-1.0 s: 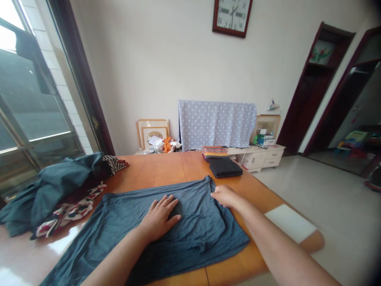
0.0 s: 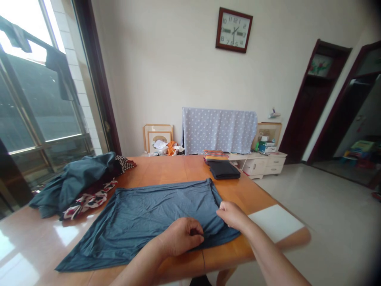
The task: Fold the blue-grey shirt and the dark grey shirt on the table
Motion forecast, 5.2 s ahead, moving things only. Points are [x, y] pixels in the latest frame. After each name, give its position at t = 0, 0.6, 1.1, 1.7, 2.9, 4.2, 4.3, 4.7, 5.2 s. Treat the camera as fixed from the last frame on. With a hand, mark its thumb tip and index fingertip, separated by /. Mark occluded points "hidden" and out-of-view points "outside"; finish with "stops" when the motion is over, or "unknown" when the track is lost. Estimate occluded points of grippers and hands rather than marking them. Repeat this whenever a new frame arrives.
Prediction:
blue-grey shirt: [160, 218] [168, 223] [166, 220] [163, 217] [171, 207] [185, 204] [186, 204] [187, 203] [179, 208]
left hand: [201, 240]/[202, 241] [168, 208]/[169, 209] [118, 216]/[117, 220] [148, 189]/[148, 192] [180, 183]/[180, 184] [206, 180]/[209, 183] [208, 181]/[210, 184] [210, 182]/[212, 179] [192, 185]/[193, 182]
right hand: [220, 212]/[222, 216] [202, 209]/[205, 212] [205, 221]/[204, 217] [182, 215]/[178, 210] [182, 212]/[179, 206] [198, 206]/[195, 206] stops

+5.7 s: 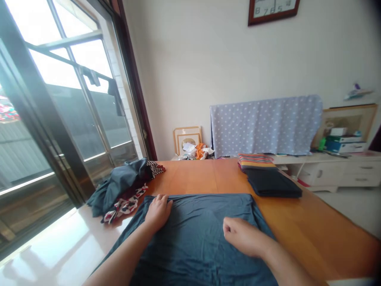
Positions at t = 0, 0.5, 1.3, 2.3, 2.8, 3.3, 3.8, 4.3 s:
blue-grey shirt: [192, 237] [192, 235] [193, 233] [192, 235] [194, 236] [192, 245] [184, 252] [180, 261]
left hand: [172, 202]/[170, 199] [162, 203]/[159, 199] [176, 200]/[175, 200] [183, 206]/[181, 199] [164, 204]/[157, 197] [143, 211]/[146, 210] [121, 280]/[127, 275] outside
right hand: [230, 235]/[229, 238] [229, 235]/[229, 238] [229, 234]/[228, 237] [225, 233]/[228, 237] [224, 234]/[228, 238] [225, 237]/[229, 239] [225, 242]/[227, 241] [234, 268]/[233, 267]

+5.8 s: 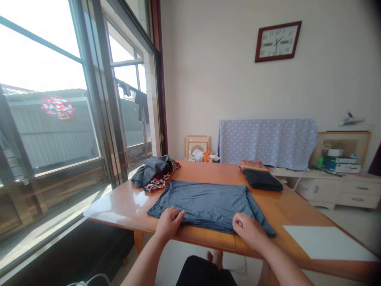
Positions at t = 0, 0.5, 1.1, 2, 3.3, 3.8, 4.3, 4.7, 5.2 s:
blue-grey shirt: [205, 204] [205, 203] [204, 203] [202, 201] [201, 197] [199, 202] [200, 199] [185, 205] [174, 204]
left hand: [184, 212]/[180, 223] [185, 211]/[180, 223] [185, 211]/[180, 221] [258, 235]/[249, 221] [246, 213]/[243, 212] [241, 208]/[241, 207] [203, 201]/[202, 188] [166, 206]/[167, 194] [155, 212]/[160, 202]
right hand: [238, 225]/[237, 229] [239, 224]/[237, 227] [251, 215]/[249, 218] [262, 217]/[265, 220] unknown

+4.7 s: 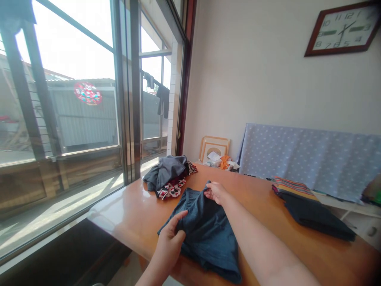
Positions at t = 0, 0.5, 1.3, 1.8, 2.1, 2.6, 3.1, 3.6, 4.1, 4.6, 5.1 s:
blue-grey shirt: [207, 232] [193, 229] [207, 228] [204, 224] [204, 223] [229, 220] [244, 218] [247, 218] [261, 249] [256, 247] [248, 236]
left hand: [184, 234]/[187, 213] [169, 236]/[175, 221] [183, 212]/[179, 207] [186, 198]/[181, 198] [189, 199]/[186, 197] [214, 197]/[212, 196] [225, 202]/[218, 204] [223, 213]/[220, 207] [227, 240]/[223, 230] [234, 236]/[232, 238] [227, 198]/[225, 195]

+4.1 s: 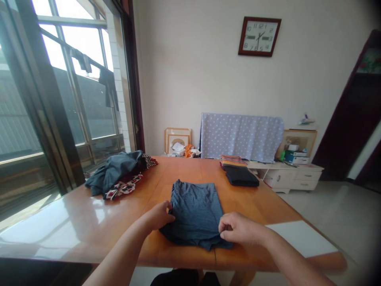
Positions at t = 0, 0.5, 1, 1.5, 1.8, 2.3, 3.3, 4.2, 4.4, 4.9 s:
left hand: [172, 216]/[171, 209] [177, 211]/[177, 213] [177, 182]/[177, 180] [178, 187]/[179, 182] [177, 188]/[178, 183] [177, 184]/[179, 182] [177, 191]/[178, 189] [180, 189]/[180, 186] [176, 192]/[179, 189] [170, 191]/[175, 190]
right hand: [225, 233]/[223, 234] [212, 220]/[212, 222] [201, 184]/[201, 186] [212, 179]/[212, 183] [213, 182]/[213, 185] [211, 182]/[211, 184] [208, 187]/[207, 187] [203, 188]/[201, 187] [202, 195]/[199, 195] [192, 195]/[189, 196]

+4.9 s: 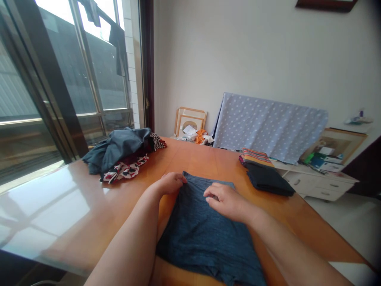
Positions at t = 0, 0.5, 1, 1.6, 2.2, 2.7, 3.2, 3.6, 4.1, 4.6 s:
blue-grey shirt: [205, 226] [209, 218] [207, 217] [205, 219] [204, 220] [217, 227] [221, 230] [221, 231] [213, 229] [210, 226]
left hand: [179, 185]/[186, 184] [182, 188]/[188, 186] [186, 190]/[189, 187] [185, 195]/[189, 186] [184, 193]/[189, 184] [206, 233]/[200, 211] [207, 237]/[201, 213] [206, 234]/[199, 210] [179, 218]/[167, 217] [182, 216]/[172, 218]
right hand: [211, 201]/[206, 200] [170, 259]/[174, 252] [165, 268]/[163, 258] [216, 258]/[211, 260] [238, 262]/[235, 265] [264, 244]/[256, 251] [271, 252]/[264, 258] [272, 254]/[264, 259] [261, 245]/[253, 247] [247, 239]/[244, 231]

